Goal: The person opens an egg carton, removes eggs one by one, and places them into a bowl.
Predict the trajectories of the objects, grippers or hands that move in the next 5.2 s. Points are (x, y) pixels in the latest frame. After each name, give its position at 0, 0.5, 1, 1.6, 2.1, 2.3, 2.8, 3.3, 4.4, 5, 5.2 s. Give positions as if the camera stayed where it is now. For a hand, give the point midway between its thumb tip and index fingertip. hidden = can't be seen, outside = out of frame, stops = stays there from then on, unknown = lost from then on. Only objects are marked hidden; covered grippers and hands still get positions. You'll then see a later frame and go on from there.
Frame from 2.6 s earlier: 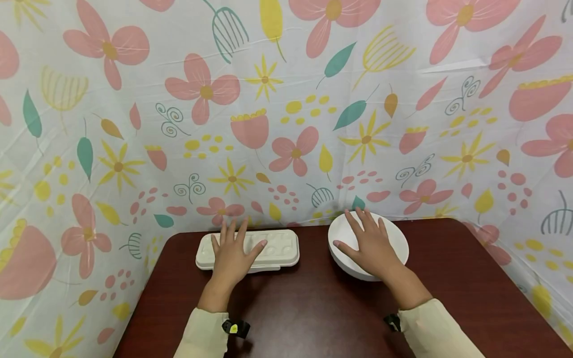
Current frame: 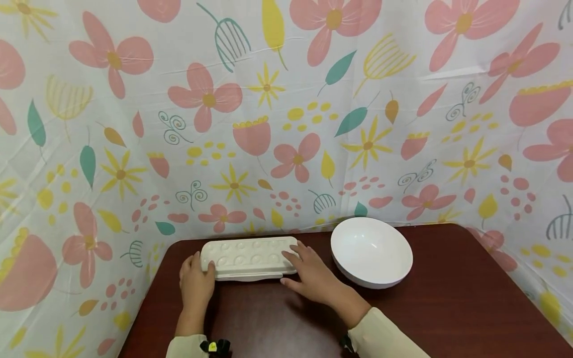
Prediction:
right hand: (292, 266) (279, 272) (268, 272) (262, 269) (264, 273) (266, 271) (267, 268) (265, 265) (255, 260) stops

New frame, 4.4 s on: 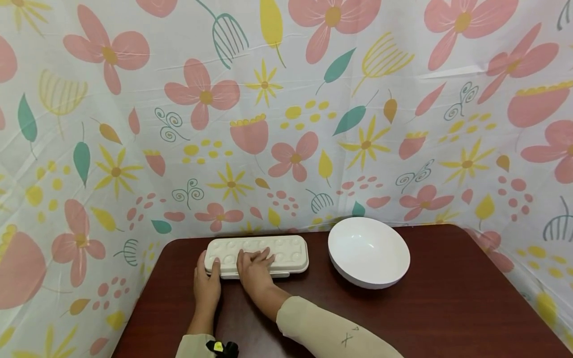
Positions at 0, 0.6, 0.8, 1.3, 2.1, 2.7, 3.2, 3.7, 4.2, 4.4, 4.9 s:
right hand: (252, 259) (251, 260) (250, 262) (252, 265) (251, 269) (253, 272) (260, 273) (268, 271) (277, 270) (283, 267) (295, 258)

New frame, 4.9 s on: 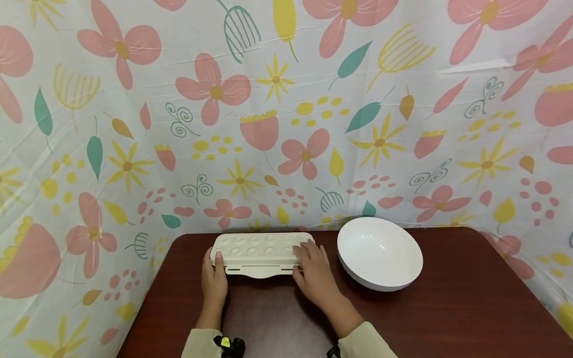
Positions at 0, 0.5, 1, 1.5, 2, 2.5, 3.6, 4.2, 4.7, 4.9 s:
right hand: (304, 257) (313, 251) (319, 250) (319, 246) (320, 243) (322, 241) (320, 235) (320, 232) stops

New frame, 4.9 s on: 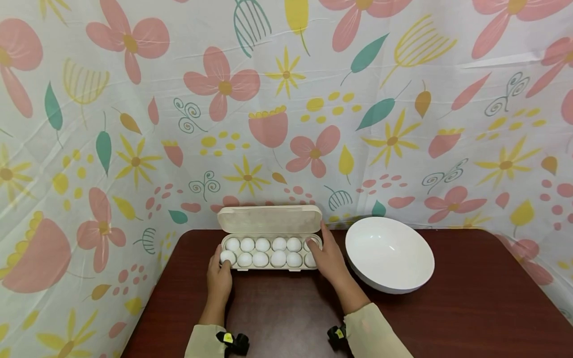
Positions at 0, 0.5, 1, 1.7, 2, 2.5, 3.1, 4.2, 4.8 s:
left hand: (232, 253) (232, 253) (233, 252) (235, 253) (236, 254) (238, 253) (237, 252) (237, 252) (244, 248)

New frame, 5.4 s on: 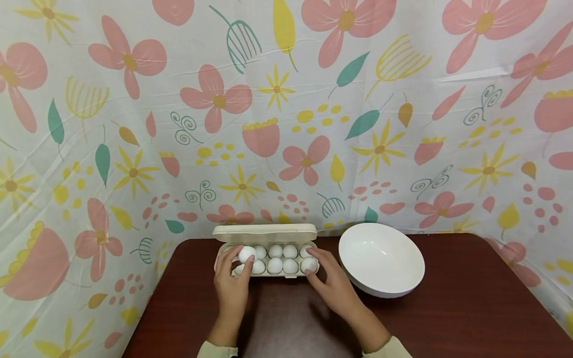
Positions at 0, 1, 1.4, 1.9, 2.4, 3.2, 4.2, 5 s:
white egg: (247, 255) (285, 268) (290, 272) (293, 274) (299, 274) (327, 264) (357, 260) (360, 268)
left hand: (257, 253) (293, 265) (300, 270) (303, 271) (298, 272) (269, 261) (257, 262) (253, 264)
right hand: (315, 261) (303, 273) (302, 274) (304, 274) (308, 276) (334, 265) (366, 259) (367, 269)

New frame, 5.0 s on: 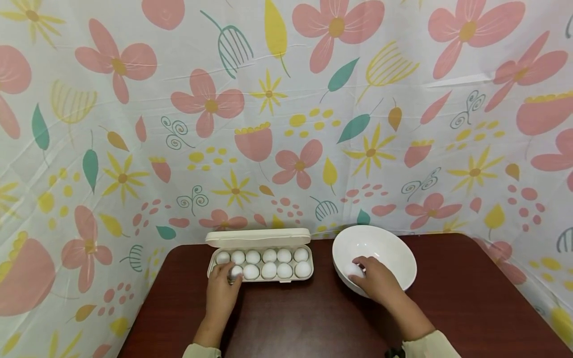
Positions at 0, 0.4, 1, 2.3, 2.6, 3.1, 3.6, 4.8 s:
white egg: (236, 271) (236, 271) (237, 271) (237, 270) (236, 267) (241, 263) (259, 266) (296, 282)
left hand: (247, 270) (246, 269) (245, 269) (246, 267) (244, 265) (249, 261) (267, 261) (305, 277)
right hand: (361, 271) (360, 273) (362, 274) (364, 271) (365, 268) (363, 254) (352, 257) (316, 284)

